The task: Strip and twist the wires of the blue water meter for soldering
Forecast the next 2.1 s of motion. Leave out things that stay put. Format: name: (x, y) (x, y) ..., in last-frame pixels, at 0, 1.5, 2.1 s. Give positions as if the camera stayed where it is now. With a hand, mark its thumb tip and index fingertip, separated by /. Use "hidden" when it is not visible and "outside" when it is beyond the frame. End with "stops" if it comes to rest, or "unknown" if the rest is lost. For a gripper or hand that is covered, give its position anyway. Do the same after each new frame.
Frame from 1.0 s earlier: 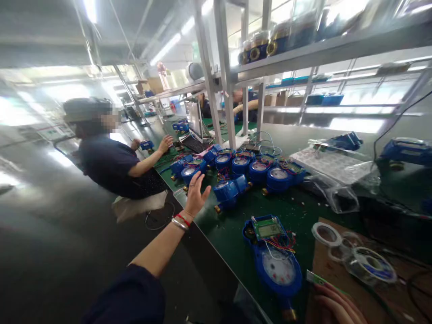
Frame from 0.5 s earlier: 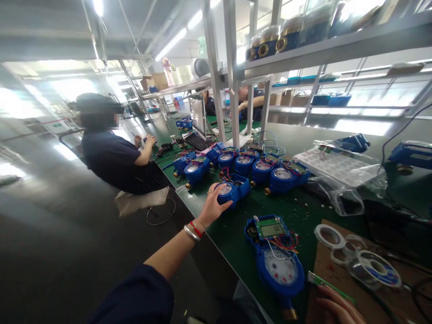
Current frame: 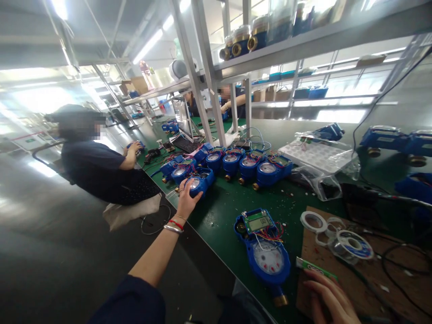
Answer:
blue water meter with LCD board: (264, 248) (230, 215) (220, 190)
left hand: (201, 192)/(194, 180) (207, 253)/(201, 235) (202, 254)/(199, 237)
right hand: (313, 296)/(307, 285) (233, 215)/(238, 206) (218, 189)/(233, 189)

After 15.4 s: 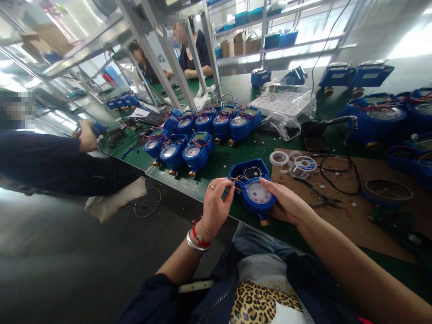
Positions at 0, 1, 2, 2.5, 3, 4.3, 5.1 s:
green and black wire stripper: (395, 229) (395, 229) (395, 229) (395, 229) hidden (275, 199) (287, 200)
left hand: (233, 189)/(234, 186) (235, 184)/(235, 184) (253, 183)/(253, 186) (254, 183)/(255, 184) (250, 182)/(251, 184) (247, 180)/(246, 182) (244, 188)/(243, 182)
right hand: (258, 182)/(252, 189) (241, 184)/(238, 183) (274, 184)/(269, 187) (401, 252)/outside unknown

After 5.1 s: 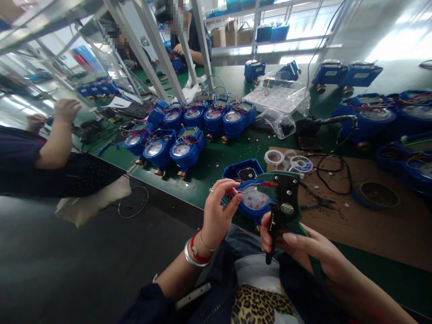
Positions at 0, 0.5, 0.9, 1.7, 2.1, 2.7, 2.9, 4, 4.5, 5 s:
green and black wire stripper: (286, 207) (295, 210) (291, 215) (255, 214) (256, 213) (258, 213) (258, 213) (289, 218) (356, 222) (401, 224)
left hand: (240, 195)/(240, 188) (231, 204)/(231, 198) (229, 195)/(232, 195) (228, 200)/(228, 198) (228, 199)/(229, 199) (228, 199)/(230, 199) (228, 199)/(230, 198) (229, 198)/(230, 197) (231, 198)/(231, 198) (239, 198)/(239, 190)
right hand: (284, 235)/(264, 223) (288, 237)/(270, 225) (286, 241)/(266, 230) (256, 236)/(247, 240) (257, 236)/(248, 241) (257, 234)/(250, 240) (257, 236)/(249, 242) (283, 242)/(267, 236) unknown

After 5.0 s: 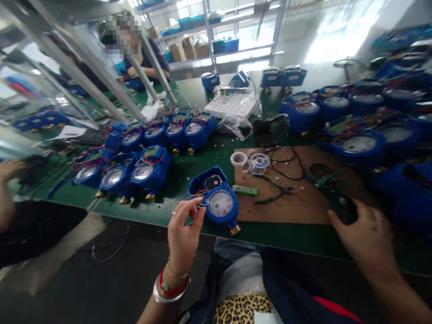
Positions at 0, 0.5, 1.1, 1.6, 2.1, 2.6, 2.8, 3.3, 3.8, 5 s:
green and black wire stripper: (335, 197) (322, 200) hidden hidden hidden (306, 203) stops
left hand: (203, 210)/(202, 202) (195, 207)/(193, 204) (186, 210)/(192, 210) (192, 217)/(192, 210) (176, 221)/(173, 211) (193, 250)/(196, 242) (204, 262)/(203, 256) (165, 220)/(167, 222) (173, 211)/(176, 211) (190, 192)/(189, 191)
right hand: (337, 210)/(354, 200) (326, 212)/(329, 198) unknown

